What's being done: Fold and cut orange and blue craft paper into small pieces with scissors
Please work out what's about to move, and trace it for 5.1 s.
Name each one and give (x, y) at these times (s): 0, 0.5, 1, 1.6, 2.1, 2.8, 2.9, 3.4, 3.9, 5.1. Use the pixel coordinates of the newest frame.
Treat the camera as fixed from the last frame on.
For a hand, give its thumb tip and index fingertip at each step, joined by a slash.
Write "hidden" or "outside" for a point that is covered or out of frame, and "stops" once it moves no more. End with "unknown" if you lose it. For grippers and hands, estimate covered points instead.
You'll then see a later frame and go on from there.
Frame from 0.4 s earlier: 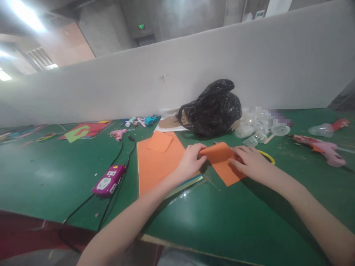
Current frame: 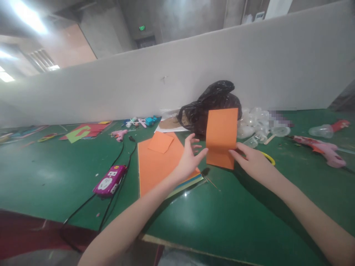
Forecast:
orange craft paper piece: (221, 139) (209, 152) (202, 142) (202, 142) (205, 144) (200, 143) (200, 143) (200, 147) (200, 144) (201, 144)
left hand: (206, 149)/(197, 136) (207, 148)/(208, 148) (202, 147)/(203, 145) (202, 152)/(203, 146) (206, 154)/(206, 146) (210, 160)/(213, 150) (211, 160)/(213, 149) (218, 159)/(219, 160) (213, 159)/(214, 167) (213, 159)/(211, 159)
right hand: (230, 151)/(227, 153) (224, 158)/(219, 148) (213, 168)/(208, 164) (217, 163)/(211, 161) (221, 155)/(219, 155) (223, 152)/(222, 151) stops

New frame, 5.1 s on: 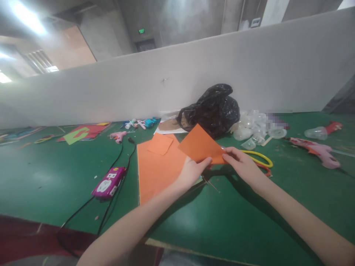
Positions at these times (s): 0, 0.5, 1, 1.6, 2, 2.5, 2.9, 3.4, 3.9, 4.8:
left hand: (212, 160)/(211, 160) (211, 160)/(213, 166) (211, 158)/(208, 157) (206, 150)/(203, 164) (213, 157)/(212, 167) (211, 154)/(209, 166) (208, 151)/(205, 167) (210, 153)/(209, 164) (208, 153)/(208, 161) (207, 153)/(205, 154)
right hand: (222, 155)/(221, 154) (222, 154)/(222, 154) (222, 153)/(222, 153) (213, 163)/(212, 158) (212, 163)/(207, 161) (214, 159)/(211, 157) (226, 151)/(232, 154) (225, 151)/(226, 154) (224, 151)/(227, 156) (222, 152)/(225, 158)

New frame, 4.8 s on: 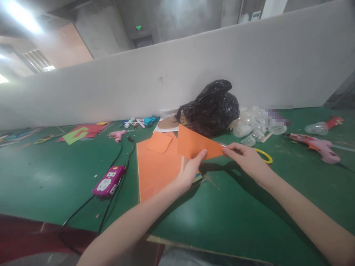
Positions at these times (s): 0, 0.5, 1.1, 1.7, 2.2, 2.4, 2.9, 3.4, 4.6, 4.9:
orange craft paper piece: (195, 143) (196, 143) (198, 144) (201, 144) (199, 142) (198, 140) (198, 128) (197, 132) (210, 142) (215, 136)
left hand: (206, 150)/(204, 151) (206, 150)/(204, 149) (205, 150)/(204, 154) (207, 150)/(203, 160) (206, 149)/(201, 159) (206, 148)/(201, 156) (201, 142)/(204, 136) (220, 159)/(222, 167) (188, 134)/(197, 139) (196, 142)/(190, 135)
right hand: (221, 149)/(224, 155) (221, 149)/(224, 156) (220, 149)/(225, 157) (222, 153)/(230, 161) (223, 156)/(237, 163) (222, 157)/(239, 163) (220, 154)/(234, 163) (215, 155)/(225, 166) (219, 152)/(228, 165) (224, 149)/(228, 163)

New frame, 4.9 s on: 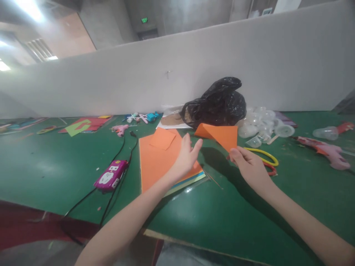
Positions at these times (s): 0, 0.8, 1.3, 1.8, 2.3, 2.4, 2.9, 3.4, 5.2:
scissors with red and yellow handles: (255, 155) (255, 155) (255, 155) (255, 155) (255, 155) (255, 155) (255, 155) (247, 153) hidden
orange craft paper piece: (221, 135) (216, 141) (212, 135) (207, 141) (211, 144) (208, 144) (233, 139) (203, 125) (212, 121)
left hand: (201, 140)/(194, 133) (226, 160)/(225, 170) (221, 156)/(223, 166) (189, 132)/(190, 134) (209, 143)/(211, 149) (212, 147)/(213, 149) (201, 145)/(206, 144) (192, 138)/(191, 141) (205, 141)/(201, 142)
right hand: (230, 148)/(234, 163) (223, 155)/(226, 167) (222, 155)/(225, 168) (217, 159)/(226, 173) (217, 160)/(223, 171) (211, 167)/(216, 175) (244, 158)/(249, 156) (249, 157)/(255, 159) unknown

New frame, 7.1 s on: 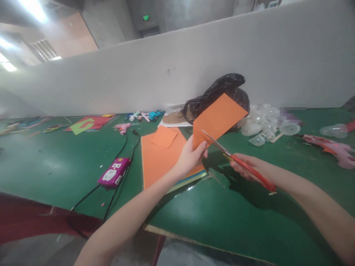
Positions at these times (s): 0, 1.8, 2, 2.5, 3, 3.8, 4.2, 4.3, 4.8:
scissors with red and yellow handles: (236, 160) (234, 159) (233, 160) (232, 161) (232, 162) (234, 161) (232, 159) (232, 159) (241, 148)
orange craft paper piece: (217, 120) (218, 123) (217, 123) (219, 128) (212, 134) (212, 145) (215, 141) (215, 141) (207, 144)
left hand: (209, 141)/(205, 141) (210, 142)/(206, 147) (207, 140)/(204, 149) (210, 142)/(208, 150) (211, 142)/(208, 150) (216, 148)/(212, 157) (216, 149)/(212, 157) (216, 148)/(212, 157) (214, 145)/(209, 153)

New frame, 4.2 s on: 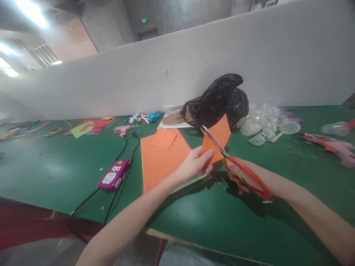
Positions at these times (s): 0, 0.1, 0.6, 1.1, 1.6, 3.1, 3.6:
scissors with red and yellow handles: (232, 160) (232, 160) (240, 149) (233, 157) (240, 177) stops
orange craft paper piece: (214, 142) (215, 142) (206, 146) (200, 147) (216, 156) (219, 149) (219, 159)
left hand: (215, 150)/(211, 158) (215, 149)/(212, 158) (213, 146)/(209, 154) (199, 137)/(196, 159) (217, 151)/(215, 163) (212, 146)/(209, 144) (211, 149)/(214, 149)
right hand: (221, 164)/(228, 174) (221, 163)/(227, 173) (229, 149)/(236, 160) (232, 160)/(241, 164) (222, 162)/(220, 165) (220, 159)/(225, 166) (222, 157)/(217, 154)

